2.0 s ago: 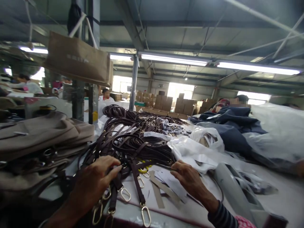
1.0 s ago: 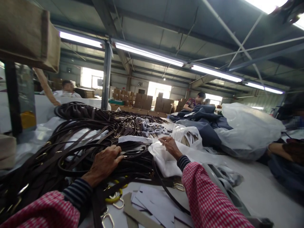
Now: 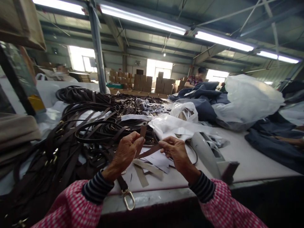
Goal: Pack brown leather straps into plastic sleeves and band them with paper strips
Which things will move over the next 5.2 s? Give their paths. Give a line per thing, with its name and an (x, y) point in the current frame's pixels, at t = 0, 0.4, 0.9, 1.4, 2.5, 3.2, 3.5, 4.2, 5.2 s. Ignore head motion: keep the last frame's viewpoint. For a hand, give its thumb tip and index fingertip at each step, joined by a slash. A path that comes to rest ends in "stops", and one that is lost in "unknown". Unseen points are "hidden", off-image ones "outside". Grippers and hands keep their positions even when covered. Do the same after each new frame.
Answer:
stack of white and tan paper strips: (156, 164) (159, 158) (162, 156) (158, 155) (155, 157) (149, 134) (147, 137) (141, 146) (140, 148)
left hand: (145, 137)/(144, 143) (159, 164)/(158, 156) (153, 156)/(156, 153) (153, 154)/(152, 154) (150, 154)/(151, 157) (148, 139)/(144, 143) (150, 145)/(148, 144) (148, 142)/(142, 147) (153, 154)/(152, 155)
right hand: (159, 141)/(163, 143) (171, 158)/(169, 157) (173, 161)/(169, 154) (165, 161)/(162, 156) (157, 155)/(159, 157) (156, 139)/(155, 131) (150, 135)/(150, 130) (150, 145)/(151, 143) (146, 146)/(142, 129)

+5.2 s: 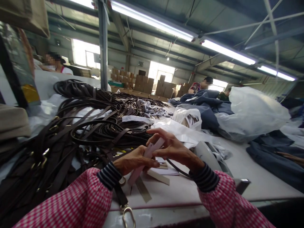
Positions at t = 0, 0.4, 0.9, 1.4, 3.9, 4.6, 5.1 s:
stack of white and tan paper strips: (146, 158) (143, 157) (137, 164) (139, 162) (161, 146) (151, 164) (149, 169)
left hand: (160, 166)/(157, 166) (155, 167)/(156, 162) (150, 164)/(149, 166) (151, 165)/(144, 175) (162, 149)/(158, 158) (162, 151)/(158, 166) (164, 157)/(158, 166)
right hand: (154, 156)/(148, 135) (143, 156)/(144, 139) (135, 158)/(133, 140) (142, 159)/(135, 144) (163, 136)/(159, 141) (158, 151)/(155, 149) (160, 153)/(155, 150)

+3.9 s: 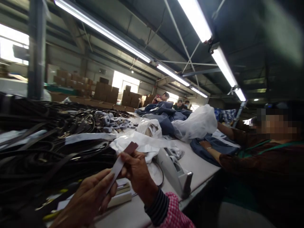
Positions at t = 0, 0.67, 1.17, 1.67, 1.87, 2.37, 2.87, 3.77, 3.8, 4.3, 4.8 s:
stack of white and tan paper strips: (117, 168) (103, 197) (100, 205) (113, 198) (122, 185) (164, 159) (163, 193) (156, 207) (156, 206) (156, 207) (157, 209)
translucent plastic sleeve: hidden hidden hidden hidden hidden hidden hidden hidden hidden (168, 160) (189, 125)
looped dark brown leather strap: (161, 177) (161, 177) (161, 177) (161, 177) (161, 177) (161, 177) (142, 145) (143, 183) stops
left hand: (118, 171)/(115, 184) (117, 175)/(113, 195) (119, 181)/(113, 195) unknown
right hand: (119, 155)/(116, 162) (114, 176)/(110, 173) (116, 177)/(110, 175) (115, 181)/(114, 180) (128, 166)/(129, 167) (164, 150)/(165, 151) (160, 176)/(153, 175) (164, 187)/(163, 190) (164, 186)/(164, 189) (177, 159)/(179, 165) (212, 114)/(213, 119)

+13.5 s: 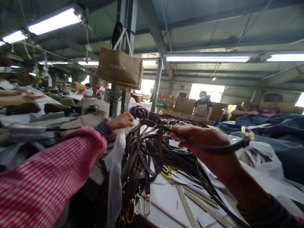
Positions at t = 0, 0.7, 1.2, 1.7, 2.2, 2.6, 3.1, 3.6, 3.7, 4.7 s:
translucent plastic sleeve: (116, 171) (112, 191) (103, 206) outside outside outside (112, 226) (113, 219) (113, 216) (117, 210)
brown leather strap with gold clasps: hidden (165, 168) (137, 161) (131, 157) (130, 156) (128, 154) (135, 156) (138, 161) (136, 166) (133, 180)
left hand: (140, 121)/(134, 126) (131, 159)/(128, 164) (111, 195)/(108, 202) (113, 227)/outside (118, 225)/outside (122, 224)/outside (117, 219)/(124, 216) (122, 188)/(124, 205) (123, 182)/(124, 199) (134, 172)/(142, 179)

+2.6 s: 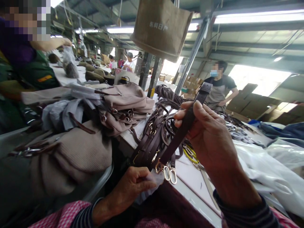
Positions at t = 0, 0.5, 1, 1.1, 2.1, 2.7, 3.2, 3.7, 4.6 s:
translucent plastic sleeve: (149, 187) (152, 183) (155, 179) (157, 177) (164, 175) (178, 165) (178, 160) (186, 151) (204, 161)
brown leather strap with gold clasps: (183, 129) (186, 133) (183, 139) (182, 142) (179, 155) (196, 145) (197, 135) (210, 126) (220, 125)
left hand: (158, 183)/(147, 188) (158, 180)/(160, 178) (163, 157)/(162, 171) (166, 153)/(164, 167) (181, 148)/(186, 157) (207, 134)/(207, 144) (208, 132)/(199, 141) (214, 113)/(205, 127) (238, 130)/(216, 121)
right hand: (195, 98)/(185, 107) (199, 104)/(189, 110) (198, 116)/(188, 118) (191, 126)/(181, 128) (200, 136)/(176, 135) (208, 139)/(197, 124) (217, 112)/(199, 119) (243, 96)/(216, 105) (231, 108)/(217, 115)

